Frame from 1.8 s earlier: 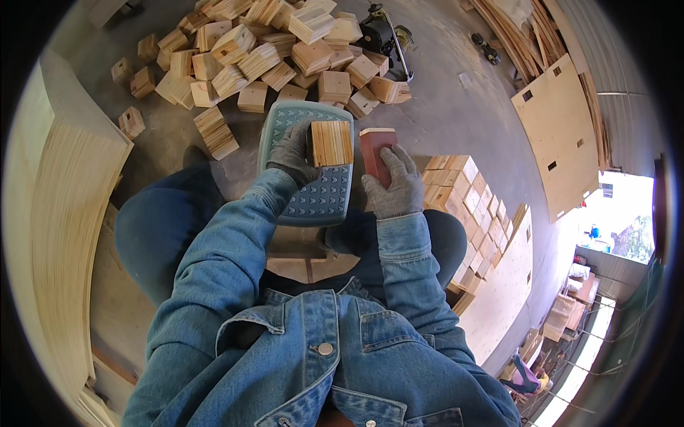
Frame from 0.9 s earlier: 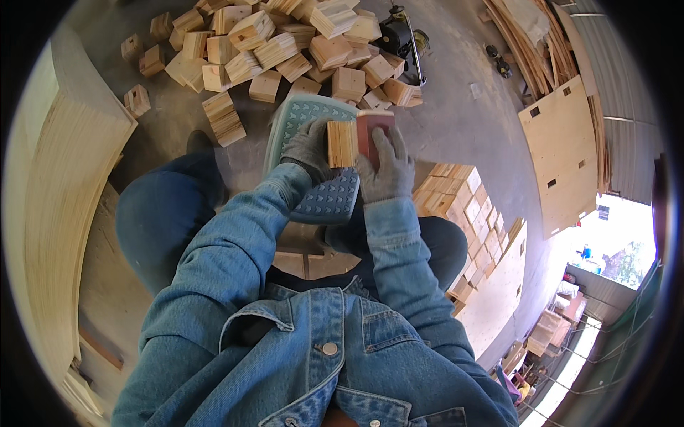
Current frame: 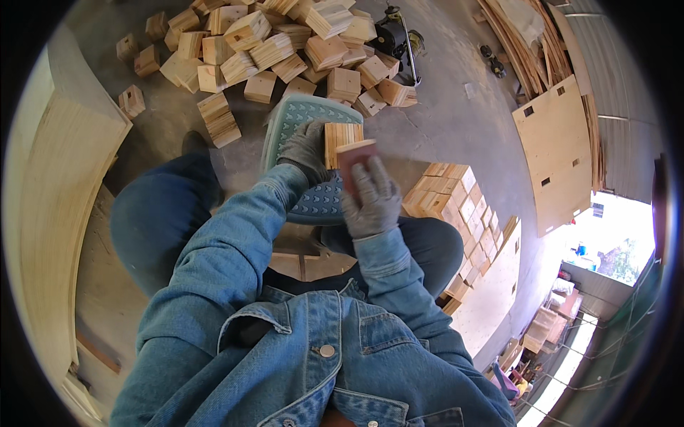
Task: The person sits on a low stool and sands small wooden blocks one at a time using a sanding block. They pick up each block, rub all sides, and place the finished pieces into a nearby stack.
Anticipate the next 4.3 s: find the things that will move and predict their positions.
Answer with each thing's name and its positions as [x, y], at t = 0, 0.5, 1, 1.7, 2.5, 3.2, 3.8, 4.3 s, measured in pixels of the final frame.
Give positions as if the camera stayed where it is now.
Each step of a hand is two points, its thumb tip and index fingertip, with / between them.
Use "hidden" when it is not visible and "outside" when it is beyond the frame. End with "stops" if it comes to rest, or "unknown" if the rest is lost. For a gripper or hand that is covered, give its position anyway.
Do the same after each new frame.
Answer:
red-brown sanding block: [359, 169] [355, 111] [360, 136] [352, 167] [364, 164] [370, 182] [365, 145] [346, 106]
right hand: [347, 195]/[358, 168] [339, 133]/[351, 106] [347, 160]/[356, 132] [341, 192]/[347, 163] [349, 186]/[359, 159] [356, 205]/[369, 177] [351, 169]/[364, 141] [337, 127]/[346, 103]

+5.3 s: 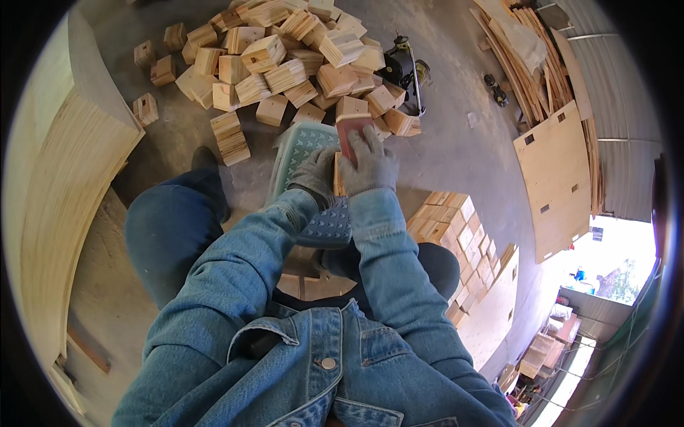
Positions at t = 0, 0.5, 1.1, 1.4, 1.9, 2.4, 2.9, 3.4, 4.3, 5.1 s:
layered wooden block: [340, 174] [345, 168] [352, 171] [336, 178] [352, 165] [340, 179] [352, 169] [342, 173] [351, 173] [352, 171]
red-brown sanding block: [356, 139] [345, 176] [359, 211] [351, 163] [352, 195] [352, 135] [350, 205] [359, 134] [378, 140] [376, 145]
right hand: [344, 163]/[352, 138] [337, 203]/[342, 175] [349, 235]/[355, 209] [344, 187]/[349, 162] [344, 224]/[350, 194] [342, 158]/[349, 133] [340, 233]/[347, 204] [351, 156]/[358, 130] [368, 160]/[380, 137] [368, 160]/[380, 139]

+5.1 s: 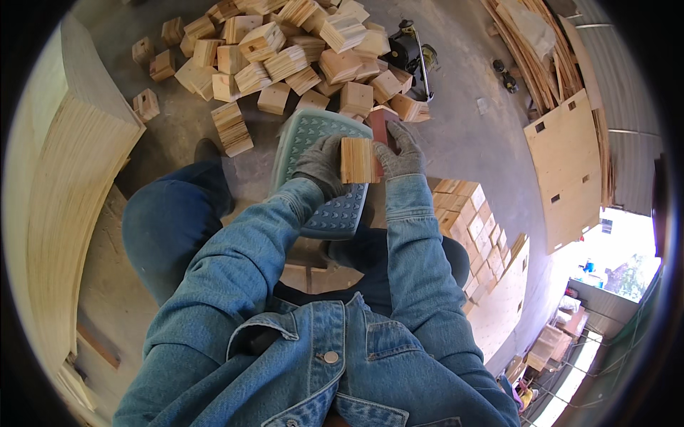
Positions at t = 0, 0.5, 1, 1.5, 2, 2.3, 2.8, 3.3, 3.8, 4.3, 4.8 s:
layered wooden block: [358, 160] [360, 166] [346, 160] [344, 163] [345, 156] [346, 156] [337, 159] [353, 156] [336, 157] [342, 159] [348, 153]
red-brown sanding block: [383, 132] [385, 199] [375, 196] [374, 201] [386, 200] [388, 191] [357, 133] [354, 194] [352, 129] [346, 153] [359, 179]
left hand: [349, 181]/[344, 137] [346, 182]/[344, 137] [332, 185]/[324, 138] [334, 182]/[324, 147] [338, 178]/[329, 129] [342, 187]/[325, 130] [352, 174]/[349, 139] [345, 174]/[338, 138] [342, 169]/[334, 135] [341, 173]/[339, 138] [345, 175]/[338, 137]
right hand: [375, 148]/[386, 127] [377, 211]/[394, 188] [366, 206]/[381, 185] [367, 210]/[383, 189] [376, 209]/[392, 192] [372, 209]/[392, 187] [348, 160]/[355, 133] [344, 222]/[349, 195] [341, 155]/[347, 128] [341, 181]/[344, 153] [347, 208]/[354, 181]

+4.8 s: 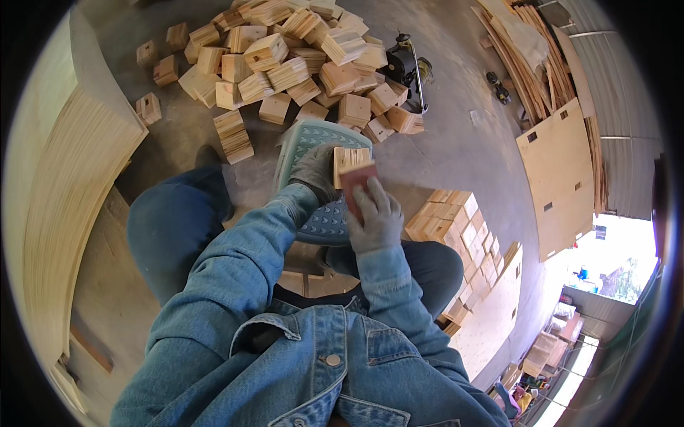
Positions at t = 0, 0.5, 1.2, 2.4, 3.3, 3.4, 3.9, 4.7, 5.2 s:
red-brown sanding block: [361, 189] [371, 134] [367, 172] [375, 148] [384, 149] [374, 177] [378, 137] [374, 156] [371, 195]
right hand: [349, 216]/[357, 191] [359, 156]/[369, 132] [356, 195]/[365, 169] [362, 172]/[375, 147] [364, 167]/[378, 141] [360, 200]/[375, 172] [365, 157]/[376, 132] [364, 178]/[374, 152] [360, 221]/[370, 195]

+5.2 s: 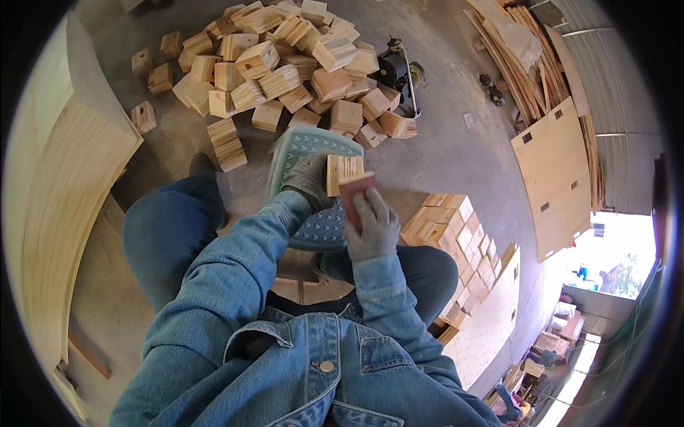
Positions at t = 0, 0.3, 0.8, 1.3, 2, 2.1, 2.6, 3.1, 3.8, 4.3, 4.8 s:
red-brown sanding block: [359, 200] [358, 184] [359, 178] [352, 147] [341, 189] [339, 163] [345, 189] [358, 141] [363, 184] [368, 171] [366, 160]
right hand: [349, 226]/[358, 200] [349, 207]/[358, 179] [347, 201]/[357, 174] [342, 168]/[349, 144] [335, 216]/[340, 189] [333, 191]/[339, 163] [337, 218]/[344, 189] [349, 164]/[357, 139] [355, 206]/[363, 181] [356, 193]/[368, 167] [356, 179]/[366, 154]

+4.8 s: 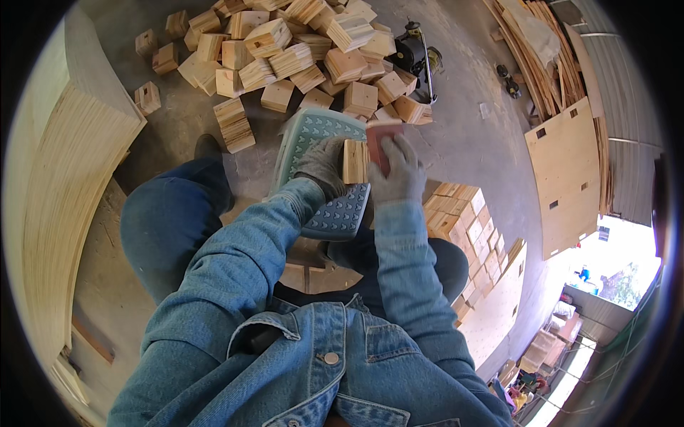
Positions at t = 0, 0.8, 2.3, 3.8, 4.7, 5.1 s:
layered wooden block: [357, 161] [360, 162] [365, 157] [285, 89] [320, 60] [315, 59]
red-brown sanding block: [385, 146] [389, 166] [373, 190] [332, 185] [278, 169] [420, 153]
left hand: [352, 177]/[349, 142] [354, 176]/[351, 141] [361, 181]/[353, 141] [290, 103]/[272, 72] [320, 79]/[297, 31] [317, 81]/[290, 31]
right hand: [373, 166]/[384, 140] [376, 183]/[393, 159] [363, 217]/[373, 189] [325, 211]/[332, 185] [286, 194]/[280, 166] [401, 158]/[419, 148]

